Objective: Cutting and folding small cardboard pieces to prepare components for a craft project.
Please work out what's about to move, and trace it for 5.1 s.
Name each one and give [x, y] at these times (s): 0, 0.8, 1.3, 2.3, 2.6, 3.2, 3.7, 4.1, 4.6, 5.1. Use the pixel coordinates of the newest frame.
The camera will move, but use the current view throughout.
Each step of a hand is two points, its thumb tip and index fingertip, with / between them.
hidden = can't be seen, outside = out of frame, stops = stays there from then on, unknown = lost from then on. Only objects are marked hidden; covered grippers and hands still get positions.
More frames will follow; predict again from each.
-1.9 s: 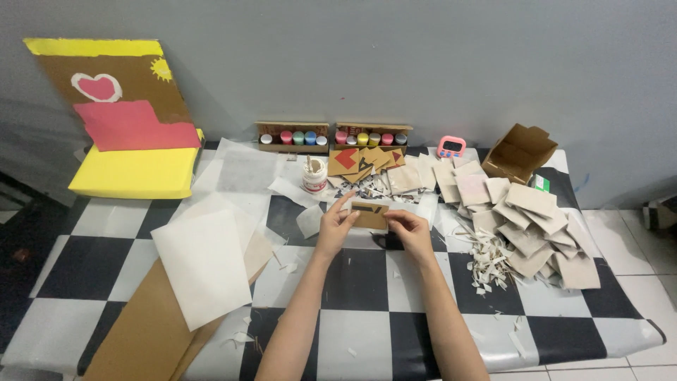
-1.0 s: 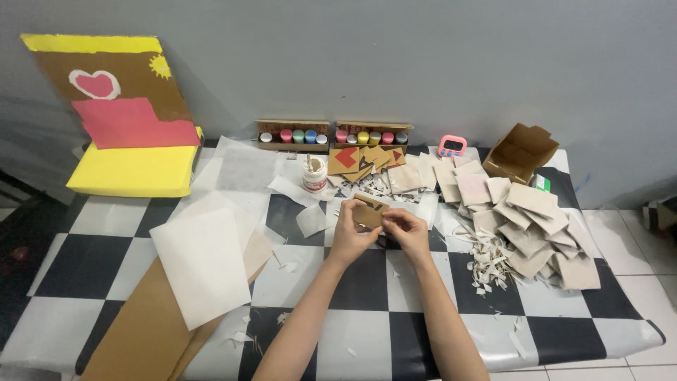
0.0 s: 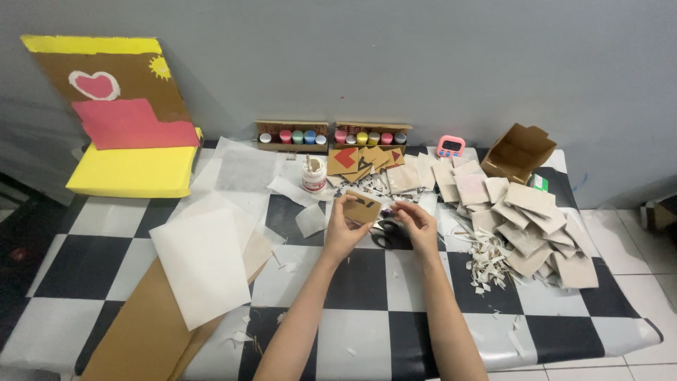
small cardboard card with white paper backing: [362, 207] [356, 205] [351, 204] [361, 208] [361, 209] [363, 211] [363, 212] [352, 196] [365, 204] [347, 197]
small purple stapler: hidden [391, 214] [374, 188] [380, 224] [381, 225] [380, 223] [383, 223] [404, 210] [398, 210] [388, 215]
left hand: [372, 226]/[356, 199] [367, 224]/[348, 196] [363, 222]/[343, 193] [369, 230]/[355, 199] [368, 228]/[354, 199] [368, 230]/[358, 200] [368, 223]/[362, 203] [342, 204]/[337, 189] [364, 217]/[354, 199] [353, 210]/[344, 203]
right hand: [399, 211]/[396, 202] [384, 215]/[391, 198] [375, 195]/[377, 192] [377, 234]/[374, 217] [378, 232]/[375, 216] [376, 228]/[375, 226] [378, 228]/[380, 228] [398, 207]/[394, 206] [380, 214]/[382, 214] [372, 217]/[376, 209]

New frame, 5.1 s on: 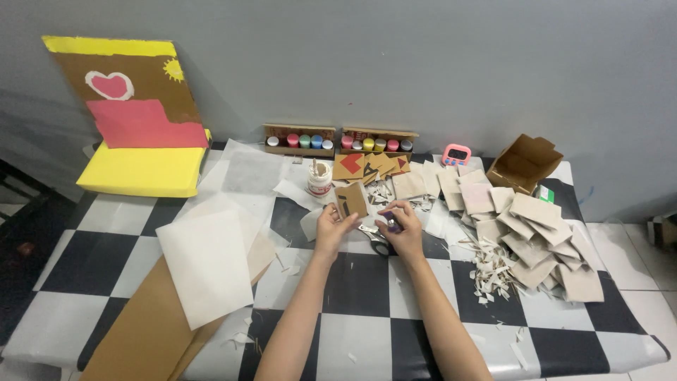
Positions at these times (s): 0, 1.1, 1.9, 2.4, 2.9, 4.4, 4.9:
small cardboard card with white paper backing: [351, 201] [369, 208] [361, 198] [363, 199] [365, 202] [358, 208] [343, 199]
small purple stapler: [391, 220] [401, 218] [374, 221] [376, 221] [377, 221] [373, 225] [375, 216]
left hand: [356, 215]/[348, 207] [373, 232]/[361, 217] [361, 214]/[356, 211] [364, 214]/[358, 212] [367, 217]/[361, 214] [363, 210]/[366, 217] [344, 203]/[343, 216]
right hand: [376, 222]/[380, 214] [379, 223]/[384, 222] [369, 226]/[369, 219] [366, 225]/[368, 212] [370, 223]/[370, 213] [366, 228]/[364, 221] [371, 222]/[371, 211]

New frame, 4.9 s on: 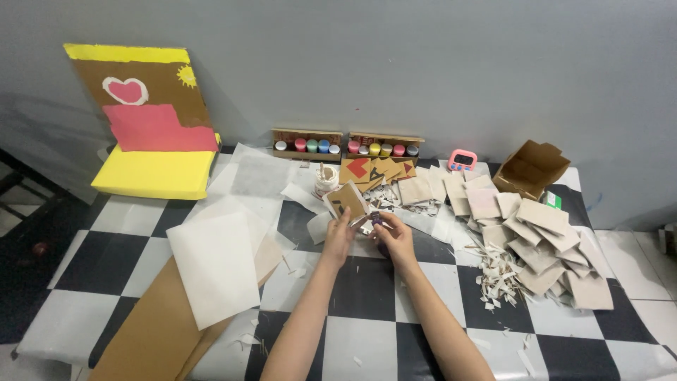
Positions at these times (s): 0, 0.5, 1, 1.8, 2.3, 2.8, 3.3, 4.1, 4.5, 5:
small cardboard card with white paper backing: [347, 203] [353, 206] [369, 215] [378, 211] [376, 211] [375, 210] [372, 211] [363, 207] [359, 201] [366, 206]
small purple stapler: [379, 220] [405, 218] hidden hidden hidden hidden hidden [405, 219] [399, 212] [374, 228]
left hand: [348, 207]/[347, 220] [354, 211]/[354, 211] [367, 224]/[355, 202] [368, 229]/[370, 220] [368, 225]/[365, 222] [370, 225]/[364, 222] [370, 224]/[359, 224] [361, 219]/[352, 220] [355, 213]/[346, 216] [364, 219]/[353, 221]
right hand: [375, 226]/[375, 214] [403, 224]/[409, 199] [388, 218]/[395, 203] [396, 219]/[390, 216] [382, 228]/[387, 223] [384, 222]/[388, 219] [381, 225]/[384, 220] [400, 221]/[413, 208] [397, 215]/[403, 205] [370, 236]/[373, 213]

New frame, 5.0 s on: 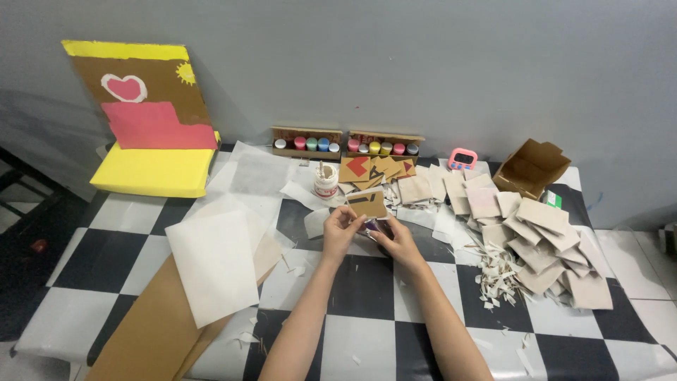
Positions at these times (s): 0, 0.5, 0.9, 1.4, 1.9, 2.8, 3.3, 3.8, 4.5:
small cardboard card with white paper backing: [367, 204] [370, 206] [373, 206] [380, 205] [361, 196] [360, 214] [366, 229] [388, 212] [385, 208]
small purple stapler: [376, 226] [377, 226] [381, 223] [387, 220] [399, 212] [402, 220] hidden hidden hidden
left hand: [365, 217]/[355, 219] [368, 219]/[358, 222] [371, 222]/[362, 225] [364, 216]/[354, 217] [351, 207]/[349, 204] [346, 208]/[343, 194] [364, 218]/[357, 202] [346, 209]/[354, 198] [374, 229]/[376, 214]
right hand: [371, 235]/[374, 211] [375, 230]/[373, 223] [378, 225]/[378, 226] [385, 219]/[385, 227] [397, 214]/[399, 202] [401, 210]/[406, 204] [378, 230]/[385, 205] [402, 210]/[409, 209] [399, 212]/[405, 208]

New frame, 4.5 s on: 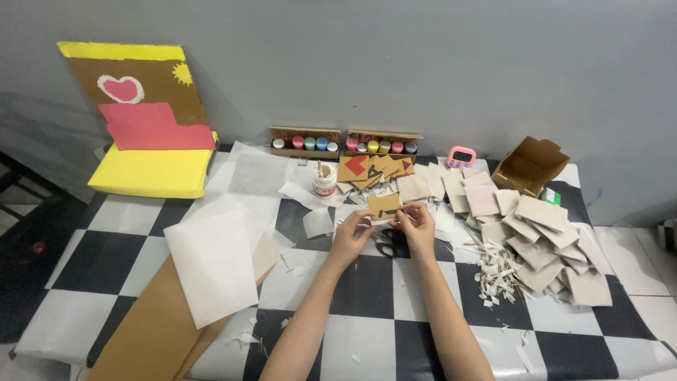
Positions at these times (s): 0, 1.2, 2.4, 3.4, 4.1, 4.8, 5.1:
small cardboard card with white paper backing: [384, 207] [376, 212] [372, 211] [362, 201] [368, 204] [370, 207] [373, 208]
left hand: [373, 228]/[375, 213] [373, 226]/[368, 219] [363, 222]/[354, 203] [355, 214]/[352, 208] [360, 215]/[358, 211] [365, 219]/[362, 215] [368, 220]/[365, 217]
right hand: [398, 211]/[404, 207] [382, 229]/[389, 216] [386, 222]/[384, 214] [375, 226]/[376, 217] [374, 227]/[375, 211] [380, 225]/[378, 217] [381, 223]/[380, 219]

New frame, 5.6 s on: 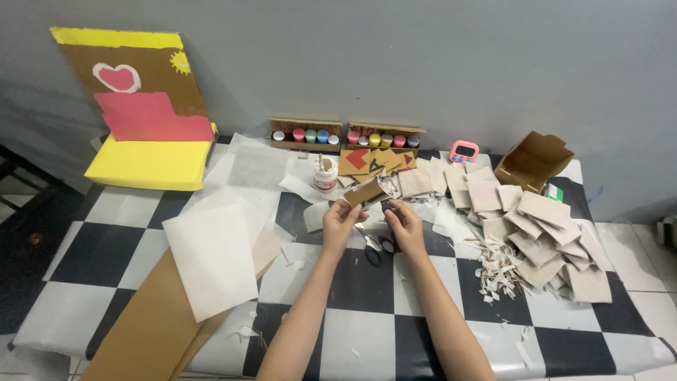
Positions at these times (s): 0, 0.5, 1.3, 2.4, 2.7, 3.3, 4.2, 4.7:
small cardboard card with white paper backing: [365, 194] [360, 192] [364, 190] [376, 199] [368, 201] [333, 191] stops
black-handled scissors: [372, 243] [372, 243] [372, 243] [372, 243] [372, 243] [367, 237] [389, 223] [375, 224]
left hand: [360, 207]/[358, 209] [358, 206]/[354, 210] [357, 210]/[352, 198] [374, 216]/[363, 200] [371, 213]/[367, 206] [345, 199]/[335, 192] [337, 197]/[332, 189] [337, 197]/[332, 189]
right hand: [386, 211]/[387, 203] [383, 217]/[393, 203] [377, 217]/[380, 216] [385, 211]/[390, 205] [382, 214]/[385, 208] [376, 256]/[380, 246] [399, 247]/[389, 224] [371, 237]/[369, 222]

